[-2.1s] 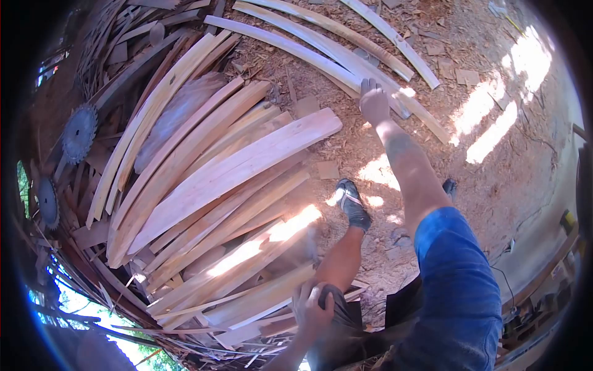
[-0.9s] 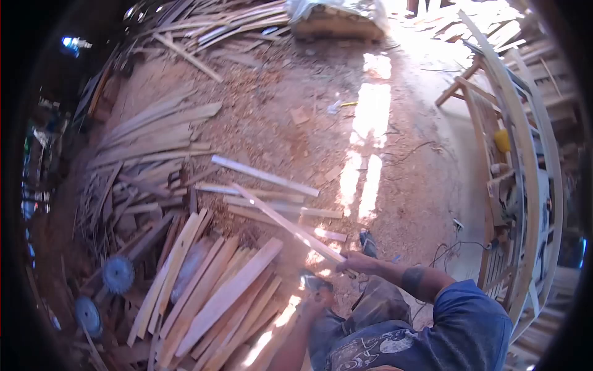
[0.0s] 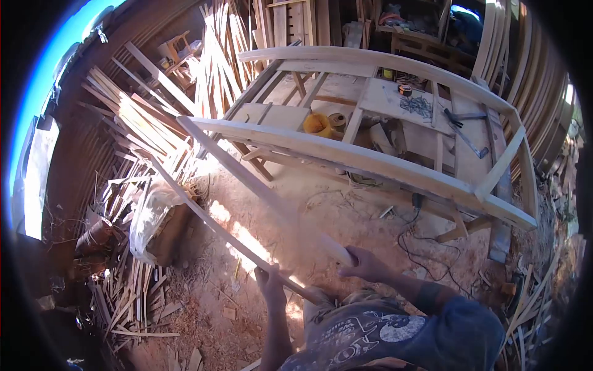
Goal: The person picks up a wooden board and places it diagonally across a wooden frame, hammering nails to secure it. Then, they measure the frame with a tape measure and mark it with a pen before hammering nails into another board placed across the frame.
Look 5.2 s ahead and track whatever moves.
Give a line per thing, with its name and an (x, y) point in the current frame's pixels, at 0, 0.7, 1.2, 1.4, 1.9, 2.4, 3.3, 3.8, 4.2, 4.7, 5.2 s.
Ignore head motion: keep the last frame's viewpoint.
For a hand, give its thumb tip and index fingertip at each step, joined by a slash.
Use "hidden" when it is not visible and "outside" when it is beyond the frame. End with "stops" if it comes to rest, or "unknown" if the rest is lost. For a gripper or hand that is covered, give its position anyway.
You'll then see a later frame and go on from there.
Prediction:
pale wooden slat: (264, 193) (360, 98) (362, 92) (363, 91) (356, 91) (354, 97) (354, 97) (354, 97) (354, 97) (354, 97) (358, 106)
pinkish wooden slat: (227, 237) (216, 122) (236, 85) (244, 85) (245, 86) (252, 71) stops
claw hammer: (466, 117) (466, 117) (466, 117) (466, 117) (466, 117) (466, 117) (466, 117) (465, 111) (478, 111) (373, 203) (300, 220)
few steel nails: hidden hidden hidden hidden hidden (415, 101) (413, 94) (333, 110) (326, 107) (295, 109) (329, 130)
left hand: (276, 266)/(269, 264) (216, 153)/(211, 155) (227, 102)/(222, 105) (232, 96)/(228, 98) (234, 98)/(229, 96) (310, 98)/(311, 93) (383, 101)/(386, 104) (331, 109)/(333, 108) (324, 104)/(326, 107) (300, 109)/(301, 114) (329, 135)/(333, 135)
right hand: (339, 274)/(341, 254) (338, 133)/(355, 134) (337, 130)/(353, 127) (339, 133)/(353, 129) (329, 127)/(342, 129) (421, 114)/(424, 117) (415, 95)/(417, 99) (459, 111)/(457, 109) (464, 101)/(467, 100) (383, 185)/(379, 188) (305, 208)/(306, 211)

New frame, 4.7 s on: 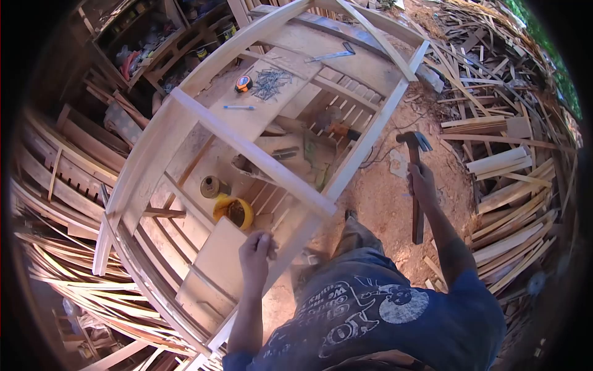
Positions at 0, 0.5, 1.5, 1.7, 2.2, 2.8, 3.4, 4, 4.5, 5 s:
pale wooden slat: (252, 151) (250, 149) (251, 144) (252, 145) (256, 145) (259, 136) stops
claw hammer: (416, 181) (406, 262) (360, 246) (373, 235) (386, 275) (387, 239) (463, 224) (465, 341) (454, 344) (461, 350)
few steel nails: (265, 243) (323, 202) (318, 207) (318, 208) hidden hidden hidden hidden hidden hidden
left hand: (266, 236)/(272, 236) (323, 206)/(325, 199) (320, 208)/(324, 205) (320, 209)/(324, 206) (300, 168)/(297, 167) (305, 157)/(301, 157) stops
right hand: (411, 165)/(408, 170) (399, 255)/(399, 254) (358, 263)/(367, 264) (355, 269)/(363, 268) (381, 283)/(378, 289) (376, 264)/(381, 266) (418, 281)/(426, 263) (496, 369)/(499, 328) (470, 365)/(474, 320) (462, 369)/(477, 331)

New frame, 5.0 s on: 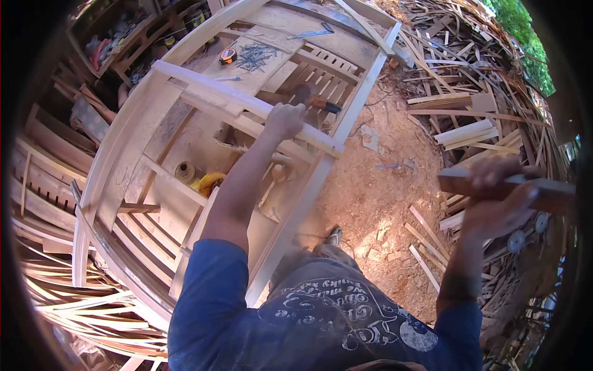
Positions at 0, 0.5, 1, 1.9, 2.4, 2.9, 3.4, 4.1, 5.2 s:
pale wooden slat: (248, 102) (236, 81) stops
pinkish wooden slat: (119, 267) (119, 267) (119, 267) (119, 267) (119, 267) (119, 267) (119, 267) (119, 267) (109, 257)
claw hammer: (519, 190) (379, 174) (381, 196) outside outside outside outside outside (152, 353)
left hand: (305, 112)/(300, 114) (305, 126)/(304, 127) (331, 325)/(326, 321) outside outside (157, 357)/(158, 358) (77, 289)/(79, 287) (70, 249)/(75, 248) (114, 199)/(116, 192)
right hand: (531, 186)/(522, 164) (379, 190)/(386, 190) (376, 201)/(378, 200) outside outside outside outside outside (155, 351)/(157, 351)

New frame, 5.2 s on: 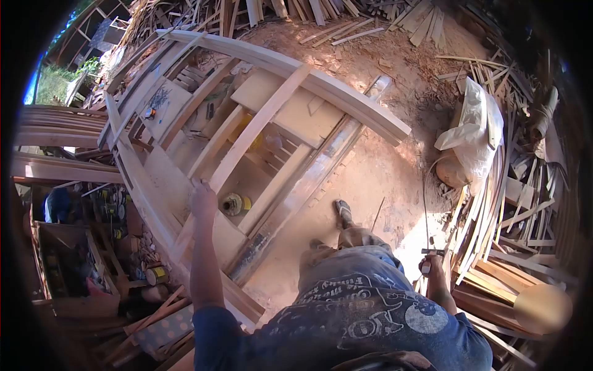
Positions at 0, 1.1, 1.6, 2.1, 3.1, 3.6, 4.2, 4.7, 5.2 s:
pinkish wooden slat: (243, 144) (345, 165) (338, 163) (326, 170) (319, 177) (316, 185) (311, 188) stops
claw hammer: (430, 262) (448, 134) (442, 118) (434, 78) (459, 121) (445, 95) (442, 77) (443, 80) (452, 84)
left hand: (204, 182)/(200, 182) (321, 156)/(319, 155) (377, 99)/(374, 99) (374, 103)/(371, 102) (331, 149)/(317, 166) (339, 154)/(321, 168) stops
right hand: (426, 255)/(426, 253) (448, 149)/(446, 147) (446, 136)/(446, 136) (443, 99)/(445, 100) (460, 131)/(460, 136) (450, 110)/(453, 113) (446, 102)/(446, 101) (446, 107)/(446, 103) (449, 113)/(448, 109)

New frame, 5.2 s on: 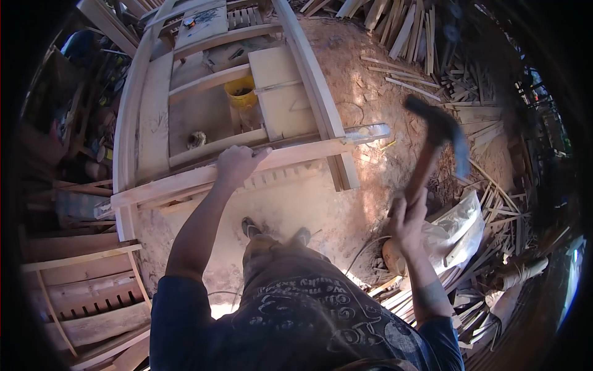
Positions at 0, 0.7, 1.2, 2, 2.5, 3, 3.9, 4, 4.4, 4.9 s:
pinkish wooden slat: (232, 169) (229, 169) (195, 183) (195, 183) (195, 183) (195, 183) (195, 183) (195, 183) (195, 183) hidden
claw hammer: (424, 167) (373, 180) (344, 200) (160, 124) (150, 118) (129, 105) (132, 85) (132, 85) (132, 85) hidden
blue and white pen: hidden hidden hidden hidden hidden (151, 38) (168, 14) (171, 13) (160, 9) (160, 11)
left hand: (269, 154)/(249, 160) (269, 153)/(248, 163) (256, 230)/(251, 224) (158, 312)/(164, 314) (101, 283)/(105, 285) (77, 196)/(79, 196) (89, 108)/(89, 111) (92, 98)/(92, 101) (104, 86)/(104, 90) (117, 48)/(118, 51)
right hand: (400, 195)/(405, 191) (371, 197)/(380, 197) (352, 202)/(360, 205) (177, 121)/(185, 120) (168, 119)/(172, 115) (150, 120)/(156, 120) (194, 32)/(198, 33) (197, 31)/(202, 31) (188, 26)/(192, 22) (187, 25)/(189, 21)

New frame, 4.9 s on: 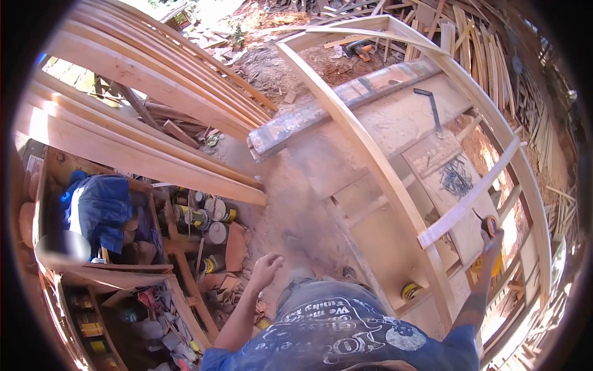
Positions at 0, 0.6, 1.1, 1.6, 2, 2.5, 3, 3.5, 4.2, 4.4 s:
orange and black tape measure: (490, 225) (240, 180) (237, 122) (215, 104) (187, 108) (183, 96) (208, 62) (218, 70) (232, 67) (235, 65)
blue and white pen: (485, 237) (203, 109) (231, 76) (227, 75) (337, 7) outside (360, 11) (363, 12) outside (350, 3)
left hand: (281, 259)/(282, 258) (242, 161)/(256, 170) (240, 122)/(244, 107) (217, 105)/(223, 101) (195, 120)/(195, 123) (187, 103)/(188, 106) (206, 82)/(206, 86) (222, 68)/(219, 73) (236, 65)/(233, 70) (239, 63)/(236, 68)
right hand: (484, 233)/(494, 232) (270, 153)/(283, 158) (246, 116)/(252, 119) (225, 99)/(231, 102) (382, 21)/(382, 22) (353, 13)/(352, 17) (390, 40)/(389, 45) (388, 42)/(386, 47) (372, 22)/(373, 28) (364, 24)/(365, 27)

